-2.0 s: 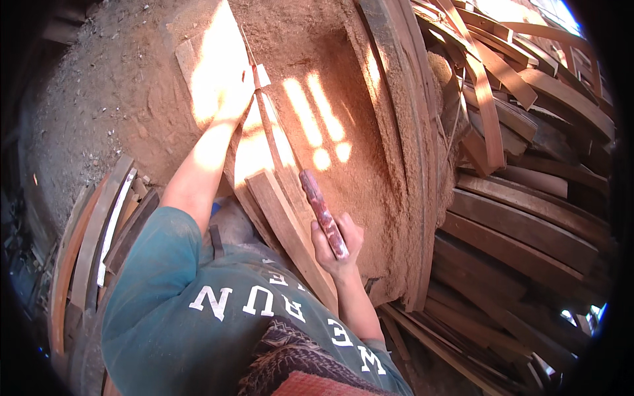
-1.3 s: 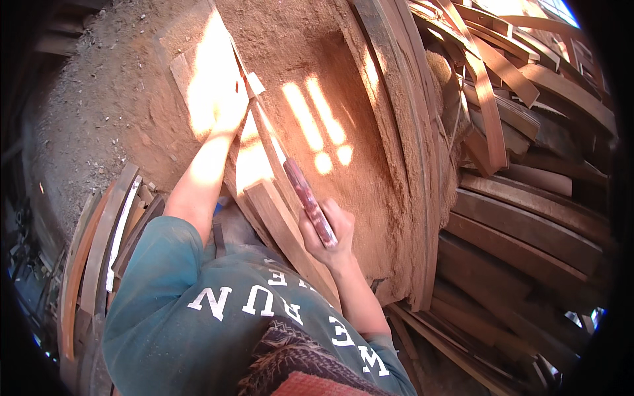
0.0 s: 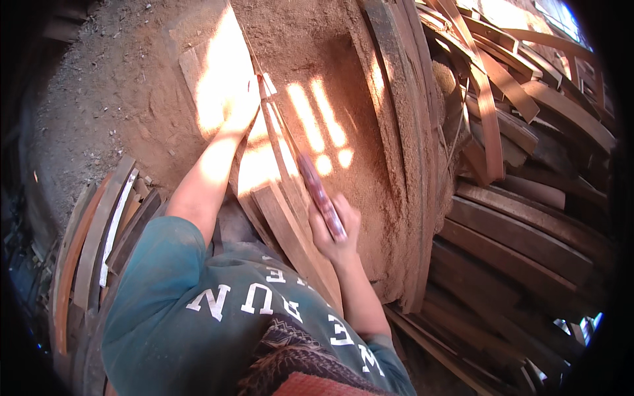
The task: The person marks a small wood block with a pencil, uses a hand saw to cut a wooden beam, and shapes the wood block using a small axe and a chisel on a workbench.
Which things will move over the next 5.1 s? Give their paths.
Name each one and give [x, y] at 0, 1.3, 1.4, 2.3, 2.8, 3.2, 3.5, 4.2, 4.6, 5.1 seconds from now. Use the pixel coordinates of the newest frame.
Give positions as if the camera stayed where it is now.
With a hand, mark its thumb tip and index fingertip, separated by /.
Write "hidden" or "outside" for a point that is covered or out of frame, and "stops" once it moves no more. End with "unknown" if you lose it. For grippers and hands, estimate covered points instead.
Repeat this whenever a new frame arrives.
hand saw with reddish handle: [292, 142] [305, 175] [301, 177] [299, 171] [285, 134] [297, 162] [293, 145] [278, 115] [298, 164] [299, 162]
left hand: [256, 78]/[249, 75] [251, 79]/[244, 73] [251, 74]/[242, 66] [253, 67]/[242, 59] stops
right hand: [314, 207]/[321, 213] [323, 241]/[329, 246] [318, 244]/[324, 248] [314, 235]/[318, 235] [303, 204]/[307, 203] [315, 222]/[315, 217] [311, 210]/[313, 206] [300, 188]/[304, 188] [319, 226]/[321, 224] [317, 218]/[316, 212]

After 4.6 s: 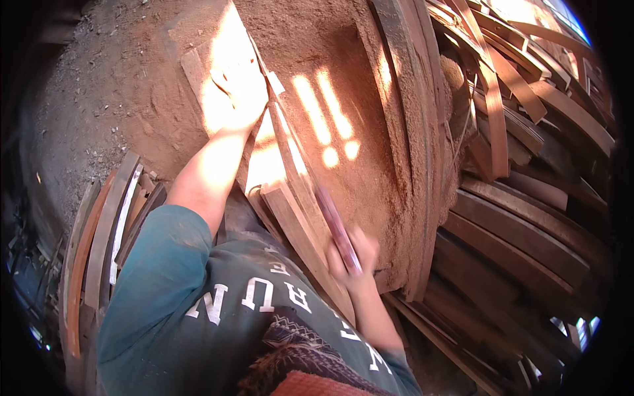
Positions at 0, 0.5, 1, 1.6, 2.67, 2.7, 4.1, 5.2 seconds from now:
hand saw with reddish handle: [309, 170] [309, 168] [305, 159] [286, 137] [281, 105] [280, 100] [312, 178] [283, 113]
right hand: [330, 231]/[332, 229] [328, 223]/[327, 217] [325, 223]/[329, 225] [303, 200]/[311, 207] [298, 164]/[302, 167] [297, 165]/[301, 168] [332, 247]/[333, 243] [300, 185]/[303, 184]

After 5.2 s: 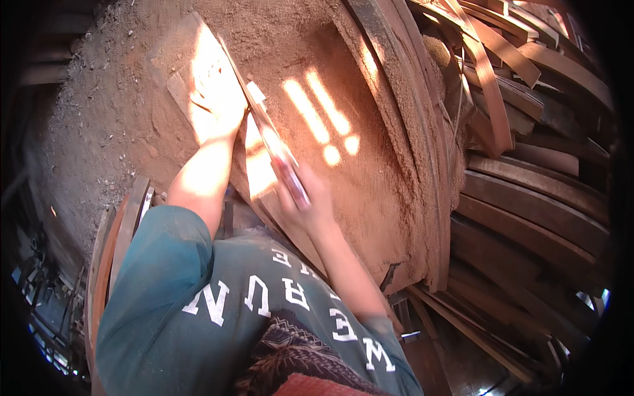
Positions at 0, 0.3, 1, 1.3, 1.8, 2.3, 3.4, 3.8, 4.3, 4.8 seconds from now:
hand saw with reddish handle: [262, 121] [282, 149] [258, 115] [269, 146] [253, 101] [294, 176] [253, 102] [255, 110] [263, 127] [287, 179]
right hand: [289, 187]/[291, 186] [310, 213]/[310, 209] [274, 175]/[278, 173] [292, 212]/[298, 215] [275, 153]/[277, 156] [316, 242]/[318, 240] [263, 150]/[265, 147] [267, 168]/[271, 171] [284, 186]/[287, 187] [302, 240]/[304, 239]

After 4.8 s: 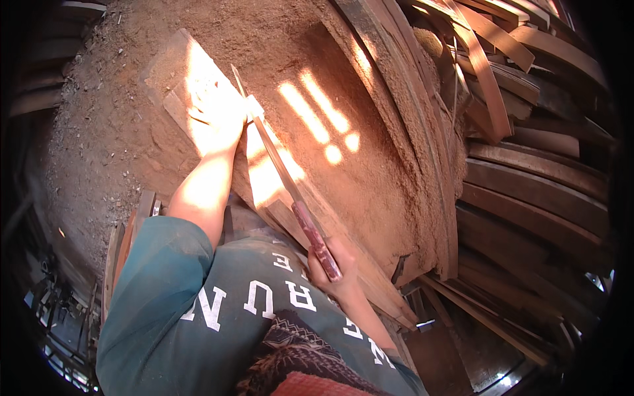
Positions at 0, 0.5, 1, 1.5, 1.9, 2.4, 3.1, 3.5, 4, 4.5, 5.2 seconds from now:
hand saw with reddish handle: [290, 186] [280, 164] [263, 137] [250, 113] [359, 167] [410, 276] [344, 383] [277, 323] [246, 289] [250, 288] [273, 310]
left hand: [225, 94]/[212, 86] [224, 88]/[213, 82] [230, 82]/[216, 79] [243, 90]/[215, 78] [235, 87]/[215, 74] [266, 114]/[261, 99] [226, 109]/[216, 106] [238, 215]/[232, 215] [267, 204]/[257, 197] [287, 249]/[277, 238] [330, 272]/[324, 272]
right hand: [309, 244]/[310, 243] [302, 225]/[307, 227] [284, 188]/[290, 189] [273, 140]/[279, 143] [363, 201]/[365, 203] [398, 279]/[398, 281] [325, 362]/[327, 363] [273, 314]/[274, 316] [237, 288]/[237, 287] [241, 285]/[243, 286] [266, 309]/[265, 309]

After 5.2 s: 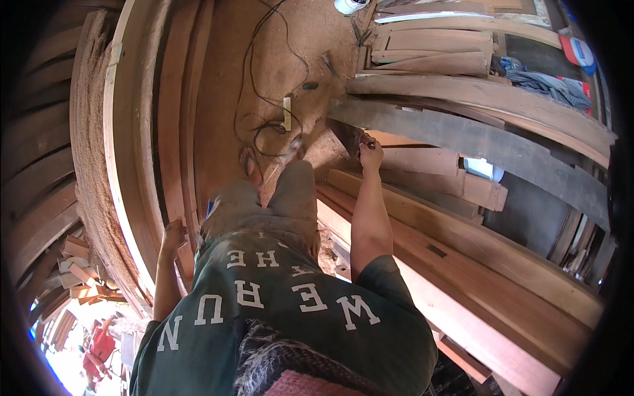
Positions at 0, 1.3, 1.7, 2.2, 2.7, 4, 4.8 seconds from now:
hand saw with reddish handle: [351, 138] [355, 114] stops
small wood block: hidden [211, 130] [171, 129] [140, 137] [126, 87] [100, 69] [105, 69]
left hand: [179, 217]/[183, 226] [201, 135]/[216, 129] [162, 134]/[178, 126] [125, 142]/[139, 130] [119, 90]/[124, 91] [96, 88]/[99, 84] [110, 84]/[112, 78]
right hand: [362, 143]/[367, 140] [307, 70]/[305, 63] [164, 47]/[153, 37] [136, 47]/[138, 43] [119, 60]/[120, 62] [101, 63]/[103, 67] [101, 61]/[100, 68]

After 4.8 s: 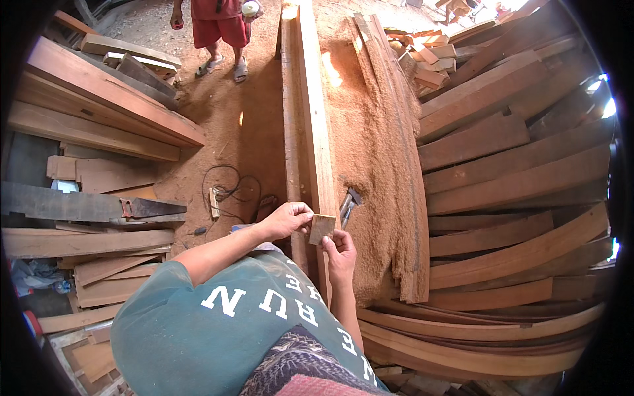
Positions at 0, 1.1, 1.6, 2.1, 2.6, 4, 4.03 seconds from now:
small wood block: [322, 230] [350, 226] [324, 244] stops
left hand: [313, 214]/[314, 220] [288, 188]/[288, 191] [314, 243]/[311, 241] [322, 246]/[315, 244] [322, 245]/[318, 239] stops
right hand: [325, 237]/[328, 231] [353, 237]/[354, 229] [330, 249]/[333, 244] [323, 253]/[338, 244] [325, 257]/[339, 240] [320, 251]/[337, 245] [319, 251]/[337, 245]

